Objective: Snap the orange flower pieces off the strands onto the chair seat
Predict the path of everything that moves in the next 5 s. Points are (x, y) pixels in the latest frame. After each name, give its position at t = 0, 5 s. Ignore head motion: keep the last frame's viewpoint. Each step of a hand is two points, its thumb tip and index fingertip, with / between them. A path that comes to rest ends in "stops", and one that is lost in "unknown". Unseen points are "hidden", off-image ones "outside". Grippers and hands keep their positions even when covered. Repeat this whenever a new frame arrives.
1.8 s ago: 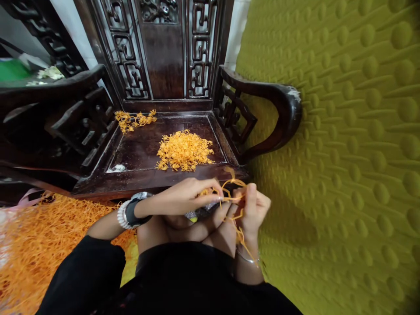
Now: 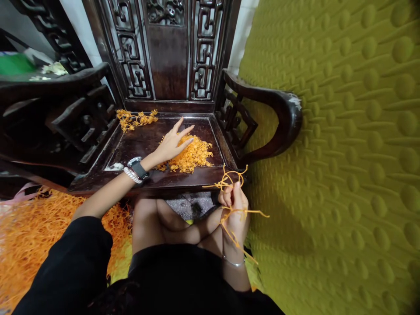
orange plastic strand with flowers: (136, 119) (224, 222)
left hand: (192, 141)/(192, 126) (192, 214)/(192, 191)
right hand: (237, 181)/(227, 195) (218, 220)/(218, 230)

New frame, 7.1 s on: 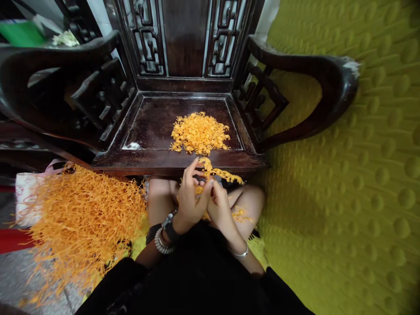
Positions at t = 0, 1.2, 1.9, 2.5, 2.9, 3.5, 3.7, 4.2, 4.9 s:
orange plastic strand with flowers: (213, 186) (248, 218) (224, 201) (221, 230) (288, 224) (232, 202) (229, 201) (220, 207) (217, 209)
right hand: (202, 184)/(197, 178) (249, 207)/(241, 208) (233, 179)/(223, 181) (224, 219)/(223, 230) (286, 208)/(274, 217) (241, 182)/(228, 187) (237, 180)/(225, 186) (218, 186)/(207, 190) (224, 186)/(212, 187)

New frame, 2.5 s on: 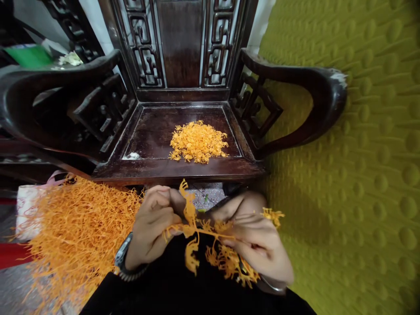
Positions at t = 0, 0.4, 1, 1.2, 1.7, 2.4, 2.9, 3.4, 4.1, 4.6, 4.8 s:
orange plastic strand with flowers: (218, 243) (287, 236) (230, 212) (227, 211) (218, 218) (216, 219) (210, 212) (201, 231) (212, 228) (210, 224) (211, 219)
left hand: (179, 218)/(181, 223) (93, 190)/(133, 192) (189, 148)/(180, 143) (189, 147)/(182, 137) (195, 167)/(192, 180) (178, 147)/(177, 147) (204, 181)/(200, 190) unknown
right hand: (221, 232)/(220, 243) (283, 219)/(273, 228) (238, 191)/(226, 197) (234, 190)/(223, 195) (215, 196)/(205, 200) (221, 196)/(210, 196) (214, 191)/(204, 191) (210, 220)/(199, 218) (220, 207)/(210, 211) (217, 201)/(206, 205) (221, 197)/(209, 200)

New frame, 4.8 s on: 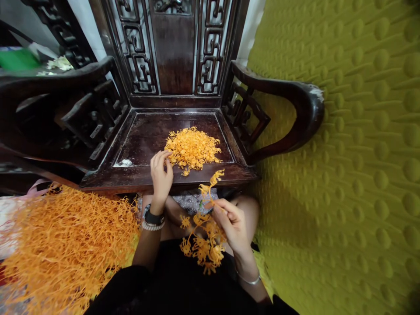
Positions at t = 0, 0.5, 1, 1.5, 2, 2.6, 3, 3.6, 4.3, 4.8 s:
orange plastic strand with flowers: (205, 227) (210, 226) (207, 230) (207, 239) (253, 251) (222, 237) (222, 234) (212, 249) (205, 252) (228, 244)
left hand: (171, 162)/(174, 155) (185, 168)/(169, 151) (184, 174)/(185, 164) (202, 201)/(202, 210) unknown
right hand: (214, 205)/(203, 207) (221, 201)/(211, 202) (214, 205)/(205, 210) (215, 211)/(207, 221) (252, 215)/(251, 232) (227, 209)/(223, 220) (224, 206)/(221, 218) (203, 227)/(202, 239) (194, 247)/(181, 248) (230, 241)/(225, 247)

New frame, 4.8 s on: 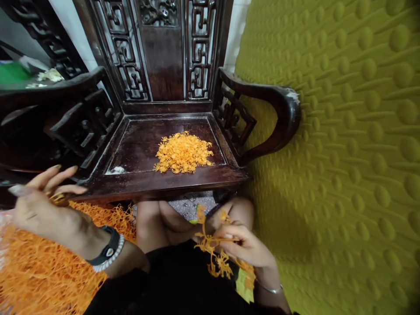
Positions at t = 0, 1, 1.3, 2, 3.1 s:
orange plastic strand with flowers: (218, 247) (179, 246) (204, 248) (195, 241) (206, 235)
right hand: (219, 243)/(216, 250) (176, 240)/(190, 255) (217, 247)/(224, 269) (212, 217)/(209, 238) (218, 209)/(214, 227)

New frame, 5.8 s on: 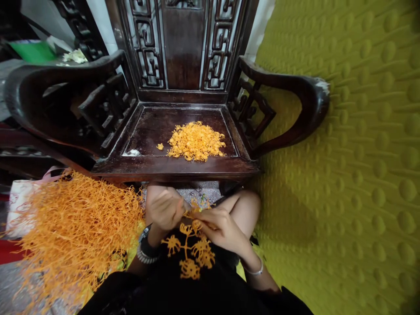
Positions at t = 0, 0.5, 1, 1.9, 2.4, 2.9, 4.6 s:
orange plastic strand with flowers: (192, 241) (177, 248) (175, 249) (216, 258) (239, 235) (241, 209) (218, 218)
left hand: (185, 198)/(178, 212) (164, 209)/(164, 220) (159, 212)/(165, 220) unknown
right hand: (194, 221)/(191, 226) (187, 234)/(183, 234) (186, 239)/(181, 232) (223, 243)/(221, 248) (240, 217)/(243, 228) (241, 197)/(241, 203) (218, 216)/(218, 211)

